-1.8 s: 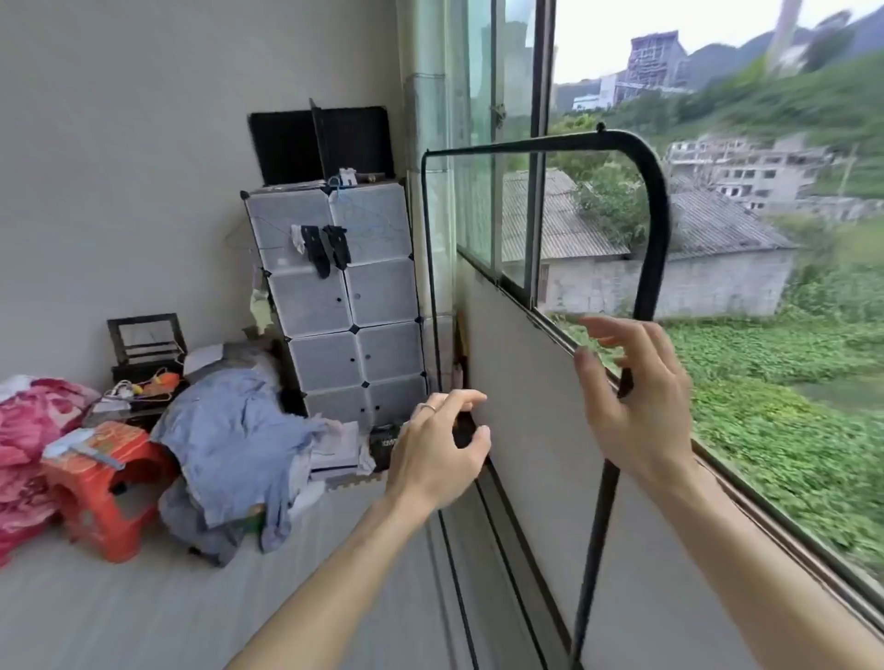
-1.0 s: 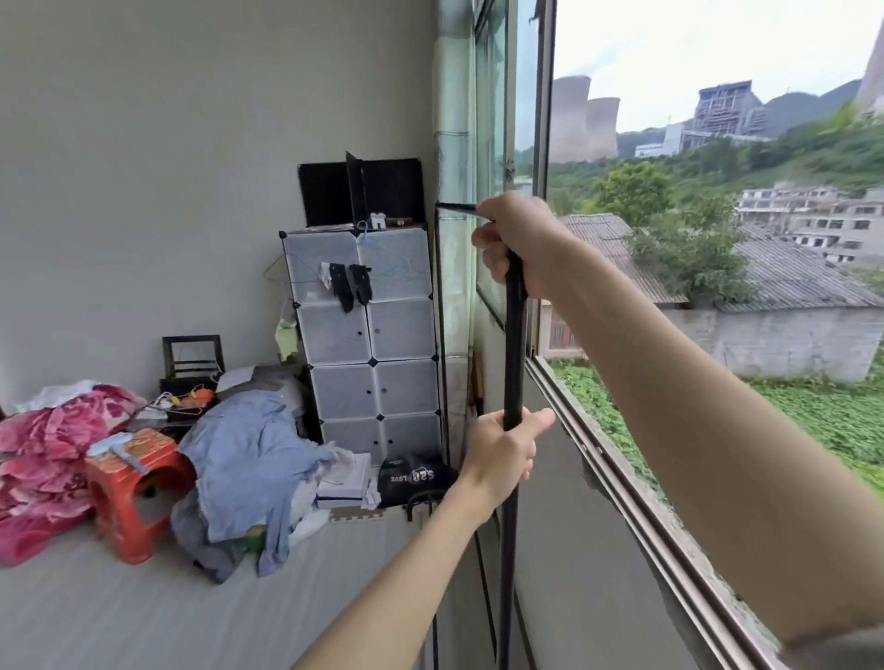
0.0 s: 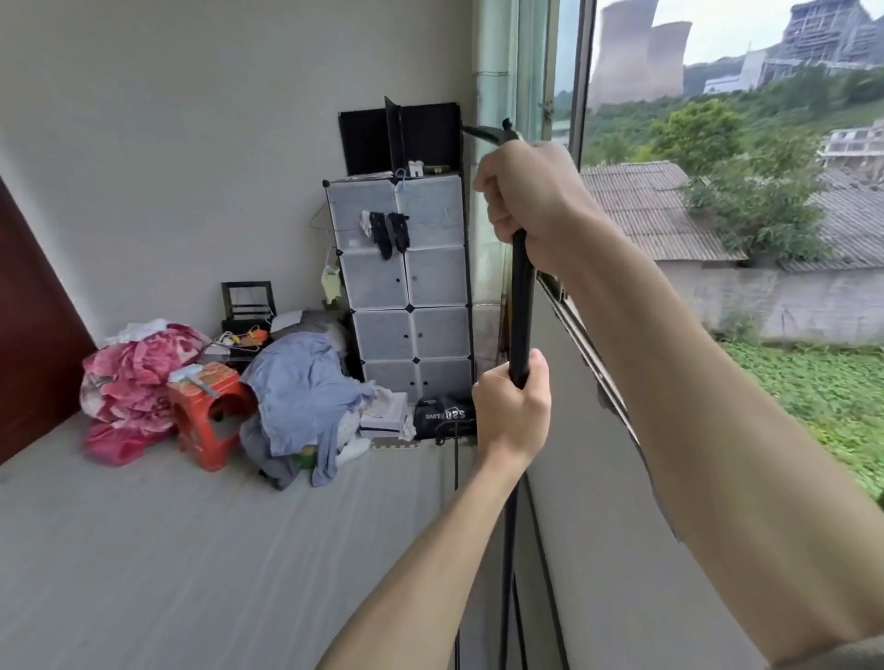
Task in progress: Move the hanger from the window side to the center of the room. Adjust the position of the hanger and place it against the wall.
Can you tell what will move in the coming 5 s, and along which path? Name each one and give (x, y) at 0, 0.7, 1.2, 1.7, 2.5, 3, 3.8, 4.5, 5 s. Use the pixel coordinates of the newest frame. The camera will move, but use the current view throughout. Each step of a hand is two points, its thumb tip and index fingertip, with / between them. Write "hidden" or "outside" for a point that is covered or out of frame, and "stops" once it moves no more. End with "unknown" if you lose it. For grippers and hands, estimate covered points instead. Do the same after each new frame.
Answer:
black metal clothes rack: (521, 321) (326, 445) (53, 583) outside (100, 392) (104, 436) outside outside outside
left hand: (534, 355)/(522, 403) (396, 442)/(383, 537) (237, 509)/(207, 650) (79, 512)/(41, 643) (152, 406)/(170, 468) (140, 451)/(143, 472) outside outside outside
right hand: (492, 193)/(505, 183) (290, 224)/(282, 213) outside outside outside outside/(8, 326) outside outside outside

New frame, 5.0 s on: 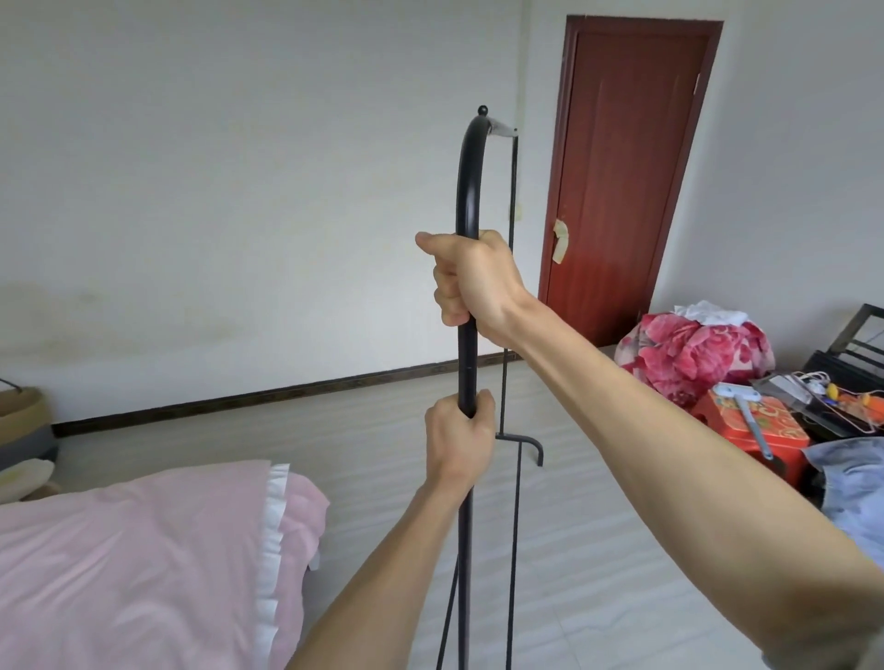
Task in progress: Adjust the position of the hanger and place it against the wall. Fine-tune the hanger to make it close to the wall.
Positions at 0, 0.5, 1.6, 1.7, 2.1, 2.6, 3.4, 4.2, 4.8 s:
black metal clothes rack: (467, 373) (411, 293) (360, 224) (355, 225) (306, 215) (285, 215) (519, 222) stops
left hand: (482, 395)/(466, 427) (432, 317)/(411, 336) (373, 246)/(362, 250) (367, 244)/(356, 247) (317, 236)/(311, 239) (297, 229)/(295, 239) (398, 262)/(400, 264) (500, 214)/(501, 213) (521, 214)/(515, 209)
right hand: (424, 250)/(474, 262) (388, 202)/(407, 211) (348, 173)/(358, 178) (340, 170)/(349, 176) (293, 172)/(295, 179) (273, 177)/(275, 180) (423, 265)/(422, 264) (526, 200)/(529, 198) (532, 184)/(535, 185)

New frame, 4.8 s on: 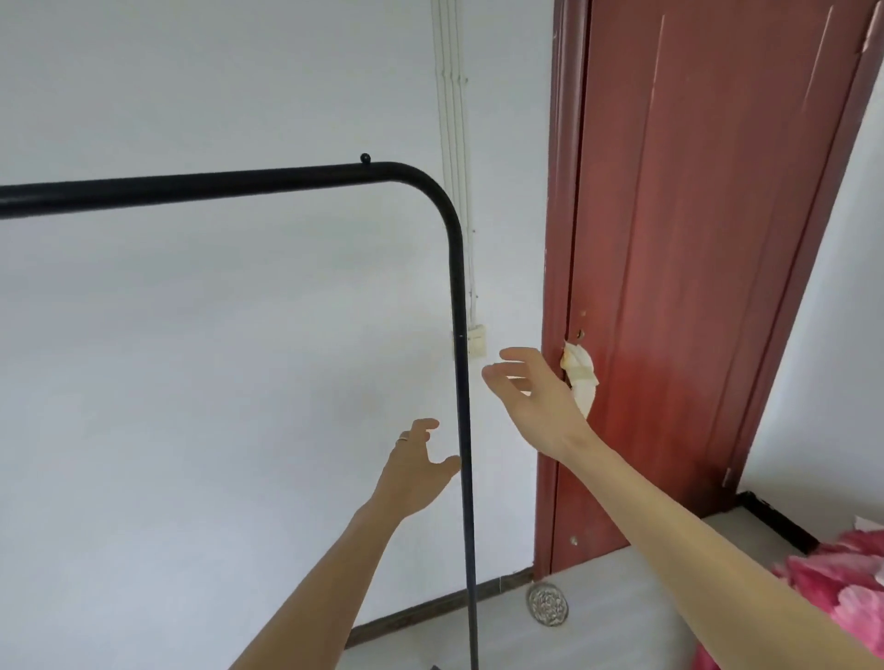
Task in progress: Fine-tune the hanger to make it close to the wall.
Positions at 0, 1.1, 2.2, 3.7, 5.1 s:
black metal clothes rack: (464, 407) (459, 330) (525, 307) hidden outside
left hand: (458, 458)/(438, 422) (480, 350)/(469, 363) (535, 335)/(534, 344) outside outside
right hand: (487, 368)/(498, 355) (458, 210)/(468, 248) (531, 210)/(531, 240) outside unknown

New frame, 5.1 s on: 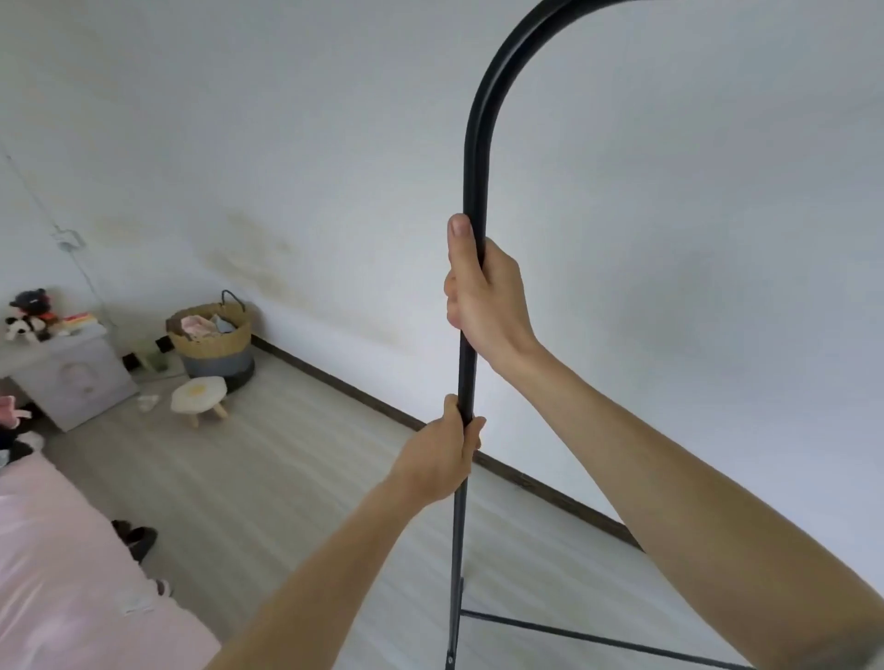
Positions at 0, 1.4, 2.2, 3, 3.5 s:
black metal clothes rack: (467, 380) (479, 224) (485, 244) (462, 224) (466, 191)
left hand: (479, 415)/(465, 425) (489, 257)/(486, 261) (488, 278)/(491, 279) (461, 204)/(468, 205) (486, 113)/(493, 125)
right hand: (449, 218)/(476, 273) (483, 164)/(487, 162) (490, 194)/(497, 193) (471, 196)/(477, 209) (465, 211)/(477, 231)

